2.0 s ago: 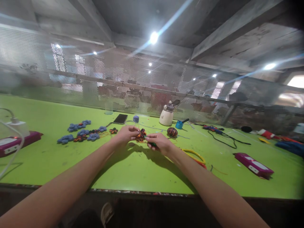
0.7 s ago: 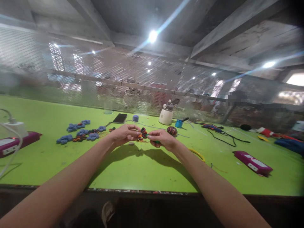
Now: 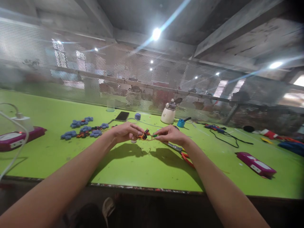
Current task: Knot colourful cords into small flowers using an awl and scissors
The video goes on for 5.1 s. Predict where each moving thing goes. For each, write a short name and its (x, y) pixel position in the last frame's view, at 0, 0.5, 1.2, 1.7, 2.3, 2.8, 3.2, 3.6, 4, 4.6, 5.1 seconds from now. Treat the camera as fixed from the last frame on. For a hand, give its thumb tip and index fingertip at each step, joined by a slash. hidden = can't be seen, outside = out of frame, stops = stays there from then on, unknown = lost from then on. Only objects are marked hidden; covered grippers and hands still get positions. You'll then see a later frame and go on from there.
green-handled awl: (155, 136) (156, 134) (160, 125) (152, 132) (158, 129) (154, 132) (155, 131) (158, 130) (155, 130) (157, 129) (158, 127)
right hand: (156, 139)/(152, 137) (155, 139)/(152, 136) (157, 127)/(156, 131) (144, 137)/(148, 140) (148, 133)/(148, 130) (146, 137)/(150, 139) (147, 138)/(151, 139) (149, 132)/(151, 139) (146, 136)/(149, 138) (150, 135)/(153, 136) (151, 133)/(154, 135)

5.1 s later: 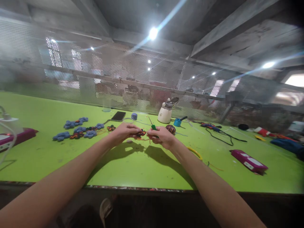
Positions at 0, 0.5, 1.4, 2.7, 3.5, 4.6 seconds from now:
multicoloured cord flower: (141, 134) (142, 137) (139, 140) (142, 141) (142, 140) (142, 138)
green-handled awl: (153, 127) (154, 126) (151, 131) (153, 128) (147, 137) (150, 132)
left hand: (141, 133)/(143, 132) (144, 138)/(144, 138) (145, 136)/(143, 139) (145, 138)/(144, 140) stops
right hand: (146, 133)/(150, 135) (147, 130)/(149, 133) (144, 136)/(143, 137) (145, 134)/(143, 132) (142, 140)/(146, 144) (145, 139)/(145, 139)

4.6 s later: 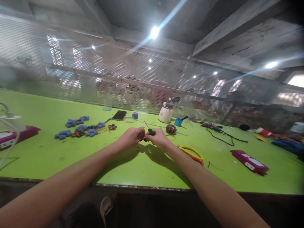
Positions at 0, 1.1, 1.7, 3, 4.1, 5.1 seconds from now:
green-handled awl: (151, 131) (150, 133) (156, 126) (160, 125) (153, 129) (149, 131)
left hand: (144, 138)/(144, 138) (143, 135)/(145, 135) (144, 130)/(145, 133) (143, 129)/(142, 130) (144, 136)/(142, 136) (145, 135)/(144, 135)
right hand: (146, 138)/(146, 138) (150, 135)/(150, 135) (149, 131)/(148, 132) (154, 131)/(154, 132) (148, 138)/(149, 138) (144, 135)/(149, 138)

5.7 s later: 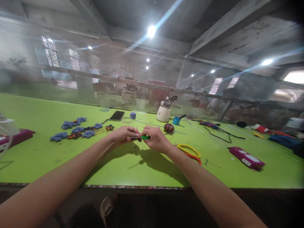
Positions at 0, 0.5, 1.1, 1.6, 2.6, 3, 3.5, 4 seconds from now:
multicoloured cord flower: (138, 138) (137, 138) (139, 140) (139, 136) (137, 131) stops
green-handled awl: (145, 137) (148, 131) (146, 132) (151, 127) (152, 127) (154, 126) (151, 134) (148, 128)
left hand: (140, 136)/(139, 134) (140, 136)/(140, 134) (140, 138)/(142, 137) (142, 133)/(140, 132) (141, 125)/(138, 116) (137, 122)/(134, 114) (140, 125)/(139, 118) (139, 121)/(142, 124)
right hand: (144, 138)/(140, 139) (142, 138)/(140, 137) (142, 139)/(142, 140) (142, 132)/(143, 134) (143, 129)/(143, 132) (144, 129)/(145, 131) (143, 125)/(143, 134) (140, 133)/(144, 135)

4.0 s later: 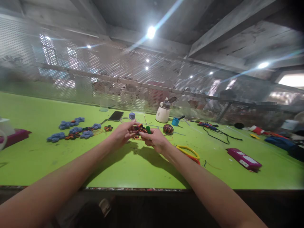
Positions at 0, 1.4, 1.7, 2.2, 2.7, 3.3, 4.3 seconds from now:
multicoloured cord flower: (138, 130) (143, 131) (141, 133) (140, 136) (141, 137) (141, 139) (139, 136)
green-handled awl: (148, 129) (152, 128) (151, 130) (149, 129) (150, 128) (145, 135) (144, 134)
left hand: (139, 122)/(141, 124) (142, 131)/(142, 134) (140, 133)/(136, 135) (142, 129)/(141, 134) (143, 132)/(142, 136) (141, 138)/(143, 140) (141, 136)/(141, 137)
right hand: (139, 134)/(143, 136) (144, 127)/(146, 134) (142, 130)/(146, 136) (141, 131)/(144, 135) (142, 132)/(144, 134) (142, 138)/(141, 139) (142, 137)/(141, 138)

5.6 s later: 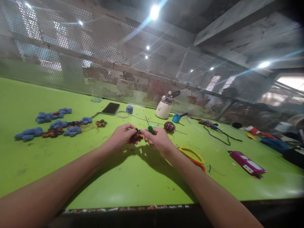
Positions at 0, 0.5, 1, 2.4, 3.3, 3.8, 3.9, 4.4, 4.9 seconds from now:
multicoloured cord flower: (137, 136) (136, 136) (139, 134) (143, 128) (140, 132) (142, 134) (142, 134) (140, 133) (142, 130)
green-handled awl: (151, 129) (149, 131) (152, 129) (155, 126) (152, 128) (152, 128) (152, 128) (151, 129) (156, 125)
left hand: (140, 131)/(137, 132) (136, 130)/(138, 134) (137, 126)/(128, 135) (140, 126)/(136, 137) (143, 132)/(143, 133) (143, 137)/(143, 135) (142, 138)/(142, 135) (141, 136)/(141, 135) (137, 131)/(145, 127)
right hand: (141, 132)/(145, 138) (139, 135)/(143, 137) (142, 134)/(145, 135) (145, 129)/(149, 132) (143, 132)/(146, 133) (143, 129)/(148, 136) (143, 129)/(148, 135) (143, 129)/(147, 135) (147, 126)/(147, 131)

